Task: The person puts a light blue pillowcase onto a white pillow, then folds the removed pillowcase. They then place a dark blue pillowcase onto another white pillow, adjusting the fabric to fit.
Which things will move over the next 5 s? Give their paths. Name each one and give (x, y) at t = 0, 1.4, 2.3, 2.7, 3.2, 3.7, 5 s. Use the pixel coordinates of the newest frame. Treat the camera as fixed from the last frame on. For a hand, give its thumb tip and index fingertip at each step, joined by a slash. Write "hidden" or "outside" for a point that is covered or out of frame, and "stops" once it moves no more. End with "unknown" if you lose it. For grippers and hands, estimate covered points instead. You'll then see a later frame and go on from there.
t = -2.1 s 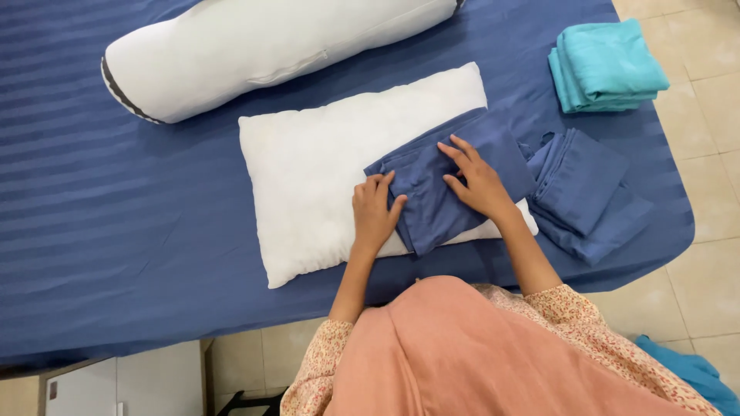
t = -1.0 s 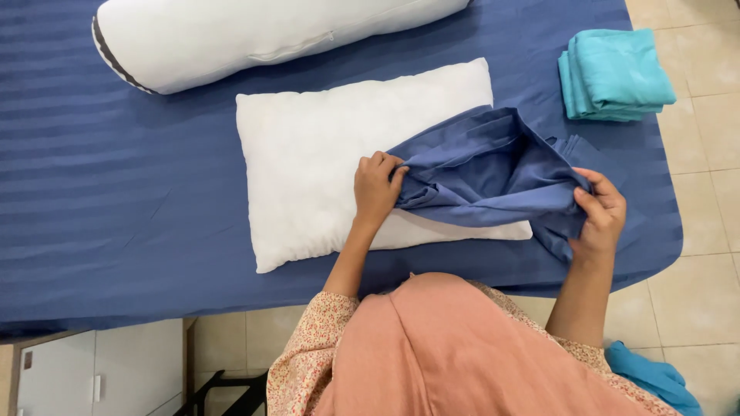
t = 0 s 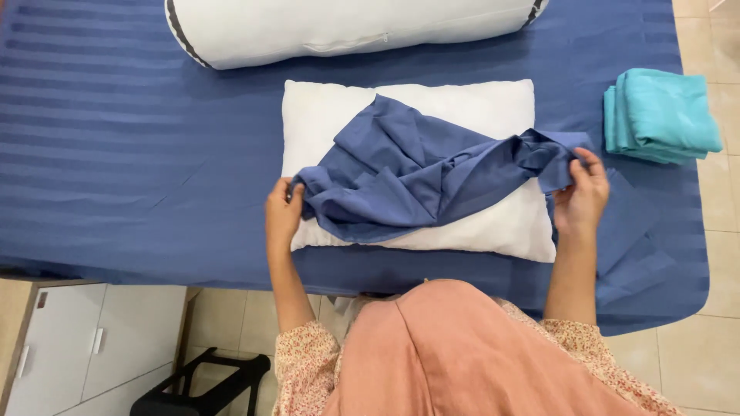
dark blue striped pillowcase: (422, 176) (179, 162) (171, 158) (261, 144) (249, 158) (236, 158) (224, 164)
white rectangular pillow: (416, 169) (416, 169) (416, 169) (416, 169) (447, 156) (451, 161) (424, 168)
left hand: (299, 184)/(296, 184) (307, 242)/(277, 220) (201, 245)/(201, 246) (336, 251)/(332, 243) (359, 262)/(347, 235) (333, 241)/(331, 237) (341, 237)/(326, 216)
right hand: (575, 163)/(579, 149) (208, 83)/(200, 45) (302, 79)/(291, 71) (391, 71)/(381, 65) (416, 194)/(412, 157) (428, 192)/(434, 179) (416, 167)/(415, 140)

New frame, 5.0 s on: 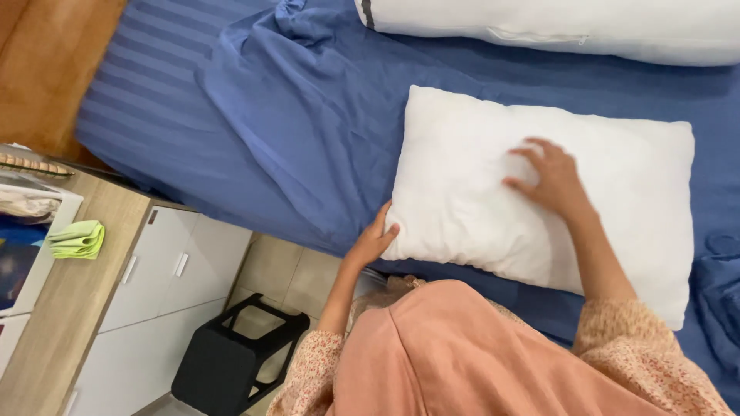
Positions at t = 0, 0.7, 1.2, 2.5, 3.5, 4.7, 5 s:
dark blue striped pillowcase: (306, 121) (306, 121) (321, 117) (308, 103) (319, 92) (328, 93) (346, 83)
white rectangular pillow: (546, 199) (564, 216) (551, 206) (531, 204) (558, 190) (576, 187) (577, 188)
left hand: (396, 224)/(388, 199) (400, 205)/(404, 188) (389, 231)/(391, 217) (385, 208)/(375, 213) (393, 178)/(386, 175) (423, 93)/(431, 78) (458, 82)/(477, 68)
right hand: (504, 181)/(511, 152) (572, 138)/(594, 133) (401, 222)/(394, 191) (388, 179)/(388, 170) (480, 117)/(491, 103) (473, 131)/(479, 109) (465, 137)/(469, 97)

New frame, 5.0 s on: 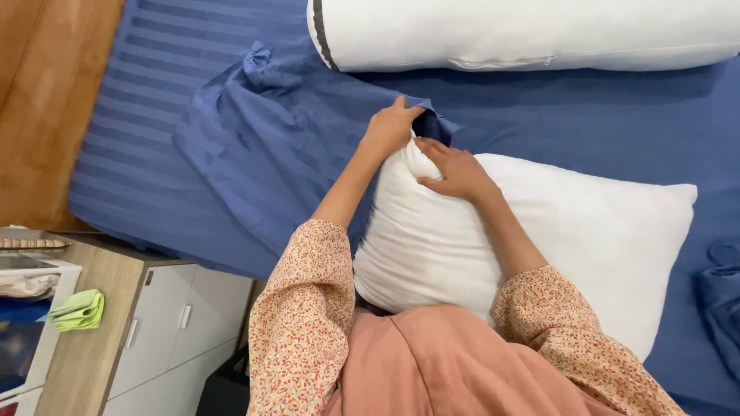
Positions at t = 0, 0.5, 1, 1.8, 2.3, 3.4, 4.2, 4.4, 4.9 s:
dark blue striped pillowcase: (289, 150) (292, 174) (301, 171) (306, 164) (288, 193) (312, 179) (319, 203) (319, 203) (331, 201)
white rectangular pillow: (520, 248) (513, 254) (505, 242) (479, 241) (429, 238) (434, 219) (443, 233) stops
left hand: (407, 124)/(424, 107) (421, 189)/(421, 164) (345, 270)/(337, 269) (364, 267)/(358, 259) (374, 306)/(373, 301) (352, 305)/(348, 300) (369, 296)/(361, 293) (387, 283)/(369, 271) (394, 285)/(385, 282)
right hand: (420, 181)/(418, 140) (432, 169)/(440, 157) (403, 286)/(392, 261) (367, 245)/(369, 240) (335, 251)/(331, 250) (458, 164)/(448, 157) (437, 180)/(441, 171) (414, 266)/(424, 260) (429, 276)/(429, 271)

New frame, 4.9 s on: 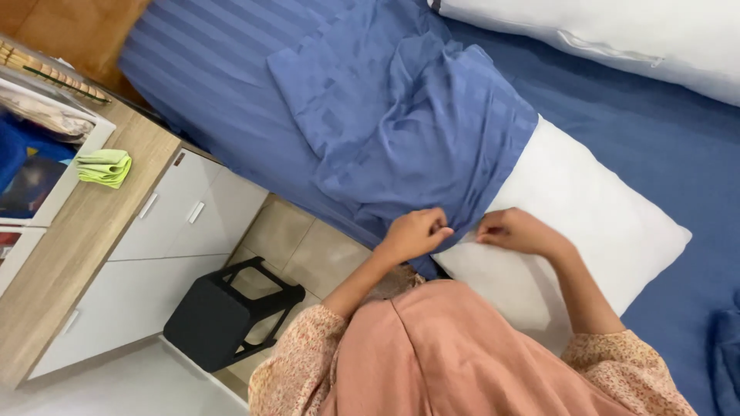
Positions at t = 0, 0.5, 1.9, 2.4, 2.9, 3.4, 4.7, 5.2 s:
dark blue striped pillowcase: (410, 133) (400, 131) (423, 121) (416, 132) (416, 127) (414, 130) (438, 139) (438, 149)
white rectangular pillow: (515, 196) (504, 185) (519, 192) (517, 192) (516, 189) (512, 191) (519, 196) (519, 211)
left hand: (449, 231)/(438, 227) (378, 201)/(372, 194) (395, 240)/(394, 235) (394, 242)/(391, 241) (430, 198)/(428, 196) (430, 202)/(430, 200) (401, 228)/(400, 220) (396, 248)/(391, 247)
right hand: (481, 236)/(481, 232) (497, 79)/(503, 77) (570, 142)/(575, 144) (562, 132)/(560, 126) (548, 115)/(551, 112) (543, 94)/(544, 91) (540, 96)/(537, 89) (583, 140)/(581, 134)

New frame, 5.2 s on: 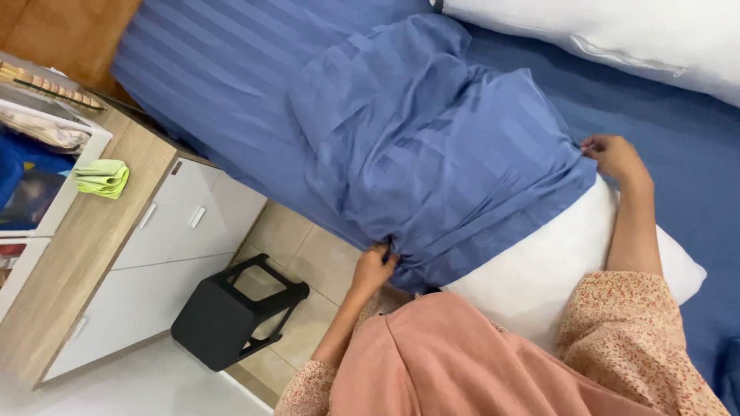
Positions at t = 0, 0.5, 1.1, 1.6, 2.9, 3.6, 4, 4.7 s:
dark blue striped pillowcase: (439, 156) (430, 156) (426, 150) (433, 151) (441, 171) (426, 164) (424, 169) (432, 158)
white rectangular pillow: (520, 220) (506, 214) (509, 209) (512, 209) (516, 216) (506, 229) (502, 229) (505, 204)
left hand: (396, 255)/(391, 253) (390, 235)/(386, 233) (395, 204)/(388, 199) (394, 215)/(392, 215) (458, 107)/(459, 92) (528, 115)/(526, 111) (537, 160)/(530, 151) (409, 227)/(406, 219)
right hand: (585, 149)/(583, 142) (560, 92)/(558, 97) (522, 109)/(528, 105) (556, 142)/(553, 141) (519, 87)/(520, 86) (529, 144)/(526, 143) (539, 154)/(536, 152) (523, 132)/(527, 128)

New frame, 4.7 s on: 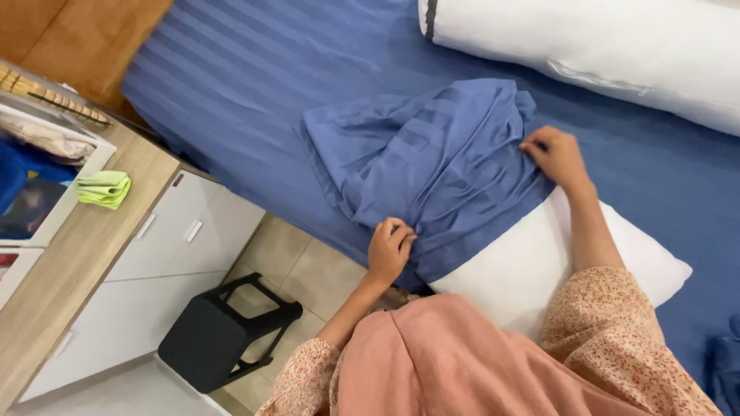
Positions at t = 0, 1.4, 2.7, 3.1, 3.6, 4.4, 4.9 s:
dark blue striped pillowcase: (437, 173) (452, 182) (455, 183) (468, 189) (460, 179) (483, 186) (468, 179)
white rectangular pillow: (509, 220) (513, 226) (507, 226) (515, 235) (508, 220) (517, 225) (509, 217)
left hand: (415, 240)/(412, 232) (387, 252)/(384, 254) (393, 252)/(389, 254) (404, 281)/(401, 282) (395, 237)/(389, 236) (394, 245)/(390, 249) (401, 241)/(393, 239)
right hand: (525, 150)/(529, 146) (559, 157)/(561, 156) (565, 158)/(565, 157) (573, 173)/(570, 175) (545, 109)/(545, 105) (588, 128)/(588, 133) (559, 132)/(561, 126)

